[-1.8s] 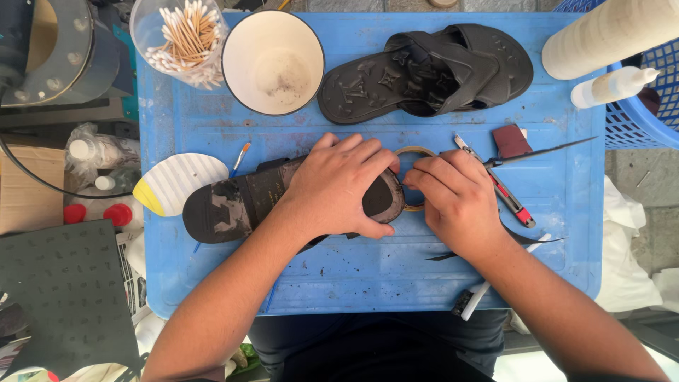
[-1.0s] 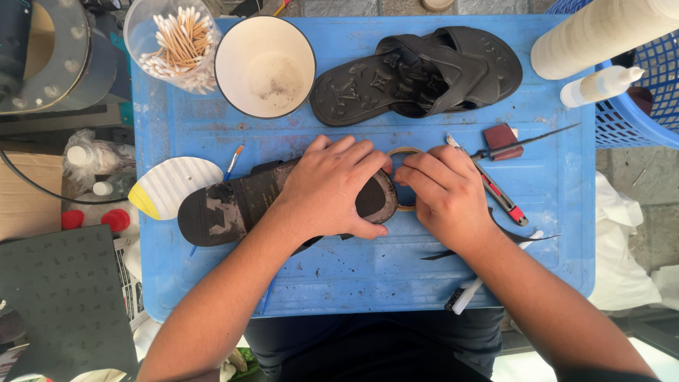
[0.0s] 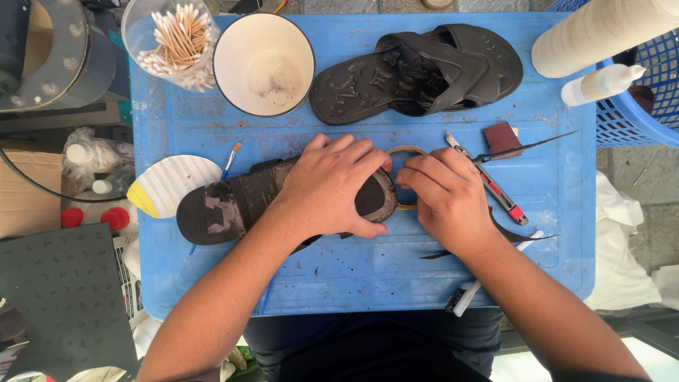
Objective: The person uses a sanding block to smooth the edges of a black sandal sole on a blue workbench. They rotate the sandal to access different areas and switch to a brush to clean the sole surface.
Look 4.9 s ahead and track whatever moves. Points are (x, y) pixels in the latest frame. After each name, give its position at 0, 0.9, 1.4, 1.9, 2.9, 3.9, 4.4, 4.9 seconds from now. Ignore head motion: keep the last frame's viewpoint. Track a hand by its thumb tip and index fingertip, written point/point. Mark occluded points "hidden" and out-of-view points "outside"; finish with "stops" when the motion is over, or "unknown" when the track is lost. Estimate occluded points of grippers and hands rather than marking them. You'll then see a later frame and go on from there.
black sandal with worn, patched sole: (285, 203) (286, 204) (287, 202) (287, 200) (288, 202) (289, 208) (297, 210) (288, 208)
reddish-brown sanding block: (503, 140) (503, 140) (503, 140) (503, 140) (503, 140) (498, 142) (488, 149) (423, 177)
long thin metal blade tool: (492, 156) (501, 159) (506, 157) (502, 165) (504, 198) stops
left hand: (379, 237)/(383, 172) (377, 238)/(383, 172) (380, 235)/(383, 171) (379, 236)/(386, 168) (397, 258)/(405, 238) (357, 248)/(351, 147) (381, 231)/(371, 166) (383, 236)/(365, 158)
right hand: (418, 185)/(402, 178) (420, 189)/(401, 180) (422, 188)/(404, 179) (423, 189)/(405, 181) (442, 171)/(446, 159) (494, 152)/(523, 131) (477, 179)/(502, 170) (418, 190)/(421, 154)

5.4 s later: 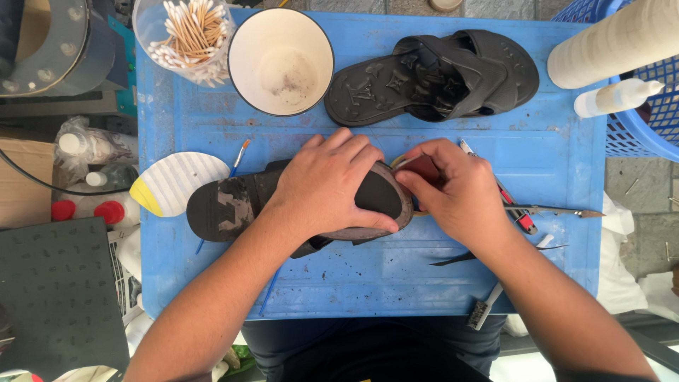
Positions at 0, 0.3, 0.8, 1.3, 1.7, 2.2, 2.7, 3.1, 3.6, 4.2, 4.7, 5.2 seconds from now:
reddish-brown sanding block: (418, 169) (424, 189) (417, 176) (425, 191) (432, 206) (425, 195) (417, 185) (417, 185) (437, 174) (533, 295) (581, 194) (573, 154)
white toothbrush with dark bristles: (505, 280) (505, 280) (505, 280) (505, 280) (505, 280) (505, 280) (505, 280) (505, 280) (505, 280) (509, 285) (537, 181) (534, 148)
left hand: (393, 238)/(371, 161) (390, 236)/(366, 163) (392, 234)/(370, 165) (390, 234)/(369, 165) (390, 234)/(370, 165) (393, 236)/(372, 161) (390, 237)/(369, 164) (389, 237)/(369, 167) (392, 237)/(374, 163) (416, 219)/(382, 166) (424, 213)/(394, 172) (407, 179)/(396, 165)
right hand: (402, 176)/(411, 161) (405, 193)/(416, 179) (399, 177)/(412, 168) (406, 193)/(420, 191) (410, 201)/(427, 203) (406, 191)/(420, 193) (401, 180)/(416, 182) (399, 182)/(414, 182) (416, 174)/(431, 165) (521, 302)/(530, 296) (565, 193)/(563, 194) (547, 144)/(552, 143)

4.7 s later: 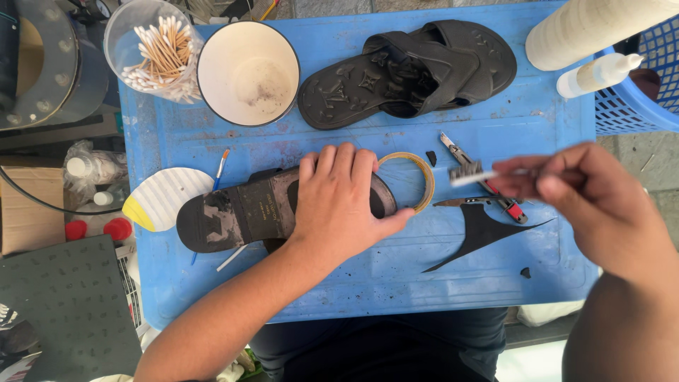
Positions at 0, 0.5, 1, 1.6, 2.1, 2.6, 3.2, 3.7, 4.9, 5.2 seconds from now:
black sandal with worn, patched sole: (286, 210) (283, 210) (290, 212) (304, 213) (302, 215) (295, 221) stops
reddish-brown sanding block: (562, 180) (550, 140) (440, 157) (422, 177) (427, 181) (421, 190) (402, 190) (394, 193) (400, 199) (398, 202)
white toothbrush with dark bristles: (520, 171) (514, 137) (511, 143) stops
left hand: (405, 211)/(371, 172) (384, 178)/(372, 165) (317, 259)/(310, 160) (362, 238)/(338, 165) (361, 230)/(352, 174) (356, 234)/(347, 192) (363, 234)/(352, 192) (359, 236)/(347, 190) stops
right hand: (549, 180)/(548, 182) (526, 131)/(531, 131) (425, 163)/(436, 152) (407, 188)/(405, 178) (410, 188)/(409, 184) (409, 201)/(406, 195) (386, 203)/(390, 201) (376, 200)/(397, 205) stops

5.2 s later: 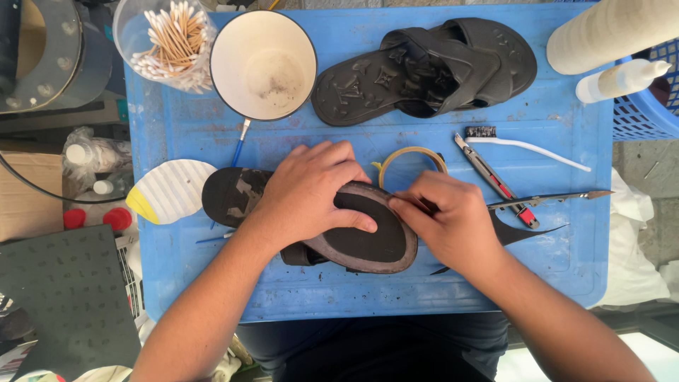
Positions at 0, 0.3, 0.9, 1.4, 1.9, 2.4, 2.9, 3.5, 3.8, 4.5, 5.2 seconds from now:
black sandal with worn, patched sole: (311, 216) (311, 216) (311, 219) (309, 218) (309, 220) (309, 218) (311, 219) (312, 218) (313, 223) (327, 224) (349, 218)
reddish-brown sanding block: (415, 203) (430, 214) (388, 187) (388, 189) (400, 194) (414, 202) (407, 198) (434, 238) (430, 214) (447, 181) (445, 179)
left hand: (376, 236)/(362, 188) (375, 235)/(361, 187) (373, 237)/(359, 186) (370, 237)/(356, 189) (370, 241)/(362, 187) (374, 238)/(362, 188) (374, 241)/(361, 188) (374, 240)/(361, 192) (373, 239)/(366, 176) (295, 267)/(350, 182) (363, 238)/(304, 175)
right hand: (395, 203)/(411, 208) (410, 218)/(414, 216) (373, 196)/(392, 192) (368, 198)/(392, 195) (381, 205)/(402, 202) (393, 208)/(422, 212) (387, 203)/(408, 202) (414, 237)/(425, 240) (411, 217)/(417, 209) (429, 189)/(437, 185) (426, 183)/(433, 174)

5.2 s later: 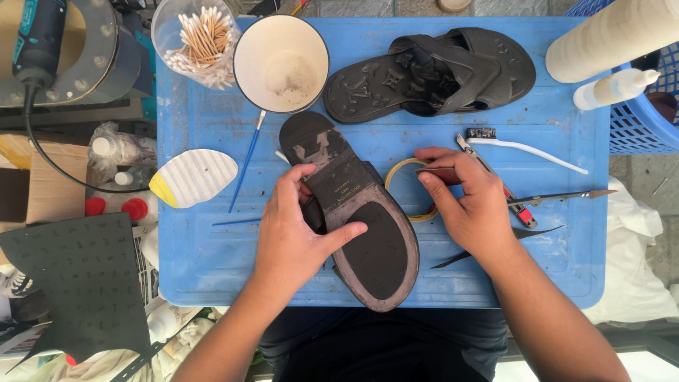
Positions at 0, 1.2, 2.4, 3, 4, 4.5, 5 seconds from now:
black sandal with worn, patched sole: (349, 209) (353, 192) (356, 189) stops
reddish-brown sanding block: (441, 174) (439, 178) (419, 199) (412, 190) (419, 205) (409, 189) (420, 208)
left hand: (362, 228)/(309, 167) (365, 199)/(335, 138) (377, 191)/(339, 131) (378, 192)/(340, 134) stops
right hand: (424, 178)/(430, 170) (427, 177)/(433, 172) (403, 203)/(408, 200) (396, 195)/(400, 187) (400, 204)/(419, 214) (392, 188)/(411, 195) (400, 204)/(421, 215)

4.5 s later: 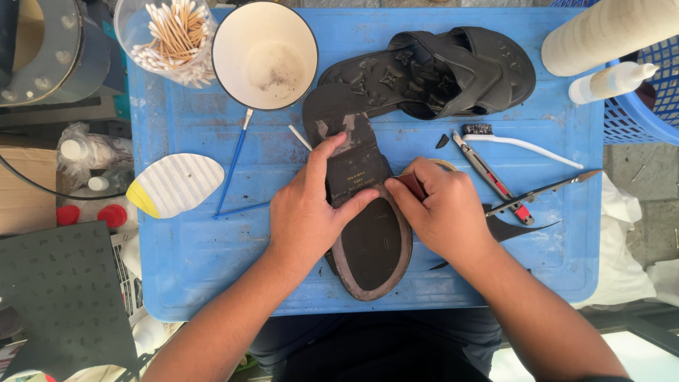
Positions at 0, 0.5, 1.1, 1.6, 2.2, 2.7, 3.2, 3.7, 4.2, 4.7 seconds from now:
reddish-brown sanding block: (410, 186) (421, 205) (411, 191) (422, 212) (422, 215) (422, 214) (428, 230) (425, 223) (414, 195) (463, 204)
left hand: (379, 195)/(338, 134) (379, 192)/(338, 133) (377, 194)/(340, 132) (380, 195)/(337, 135) (381, 193)/(340, 135) (379, 191)/(339, 135) (380, 192)/(338, 137) (381, 192)/(340, 135) (384, 194)/(342, 134) (369, 182)/(339, 132)
right hand: (392, 185)/(411, 192) (400, 202)/(421, 212) (393, 186)/(408, 197) (403, 207)/(420, 217) (402, 209)/(420, 217) (405, 208)/(419, 218) (410, 222)/(427, 234) (405, 213)/(423, 227) (396, 188)/(412, 198) (469, 203)/(465, 199)

